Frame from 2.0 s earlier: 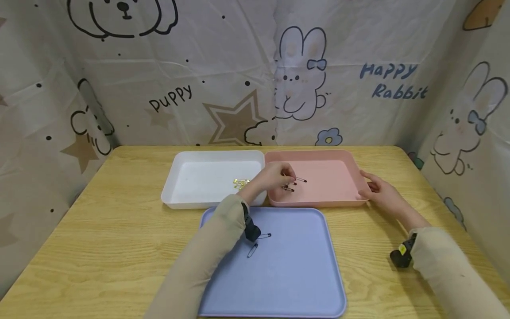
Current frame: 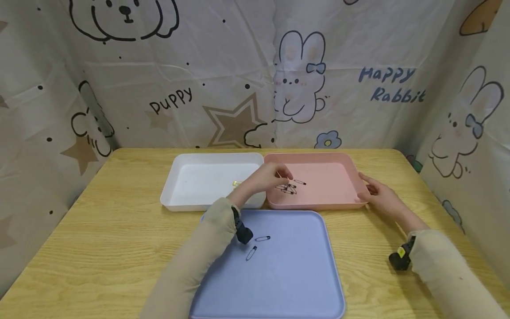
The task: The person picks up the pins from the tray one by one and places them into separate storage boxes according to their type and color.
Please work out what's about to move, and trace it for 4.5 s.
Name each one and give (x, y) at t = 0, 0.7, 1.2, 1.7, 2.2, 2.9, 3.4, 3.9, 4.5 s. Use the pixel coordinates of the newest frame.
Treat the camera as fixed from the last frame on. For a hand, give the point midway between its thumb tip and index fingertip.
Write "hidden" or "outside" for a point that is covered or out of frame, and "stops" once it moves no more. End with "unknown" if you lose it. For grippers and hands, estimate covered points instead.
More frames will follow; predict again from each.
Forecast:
black safety pin: (263, 238) (263, 238) (263, 238) (263, 238) (263, 239) (271, 237) (278, 227) (287, 212) (293, 195)
left hand: (289, 179) (278, 195) (276, 213) (269, 228) (266, 235) (269, 235) (277, 225) (286, 211) (292, 195)

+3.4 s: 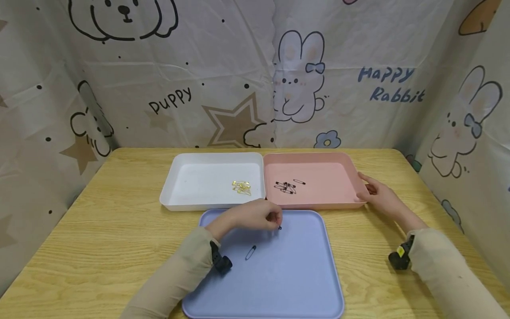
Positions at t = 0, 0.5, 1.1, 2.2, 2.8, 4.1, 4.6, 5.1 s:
black safety pin: (277, 227) (286, 211) (293, 194) (295, 183) (298, 181) (297, 186) stops
left hand: (276, 224) (285, 211) (291, 194) (295, 180) (297, 177) (290, 177) (285, 184) (278, 194)

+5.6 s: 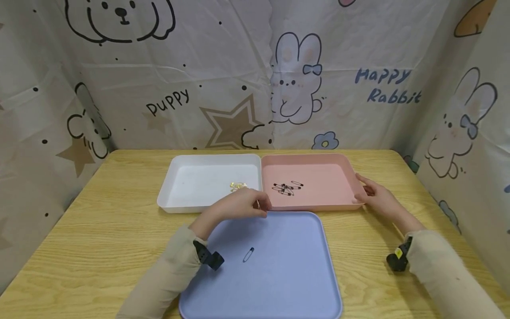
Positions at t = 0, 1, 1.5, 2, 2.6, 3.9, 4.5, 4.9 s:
black safety pin: (249, 254) (249, 254) (249, 253) (253, 256) (261, 246) (281, 196) (286, 186) (289, 183)
left hand: (267, 212) (250, 245) (248, 250) (247, 249) (257, 240) (276, 194) (283, 184) (287, 182)

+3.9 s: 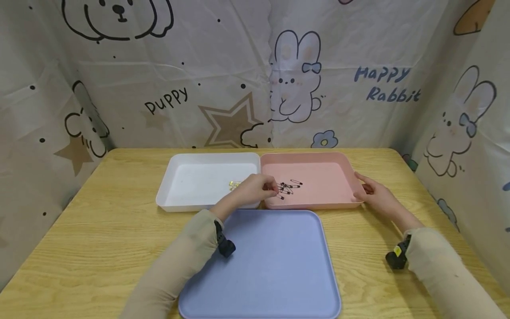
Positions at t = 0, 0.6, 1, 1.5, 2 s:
black safety pin: (280, 195) (285, 185) (288, 182) (288, 182) hidden
left hand: (275, 193) (282, 182) stops

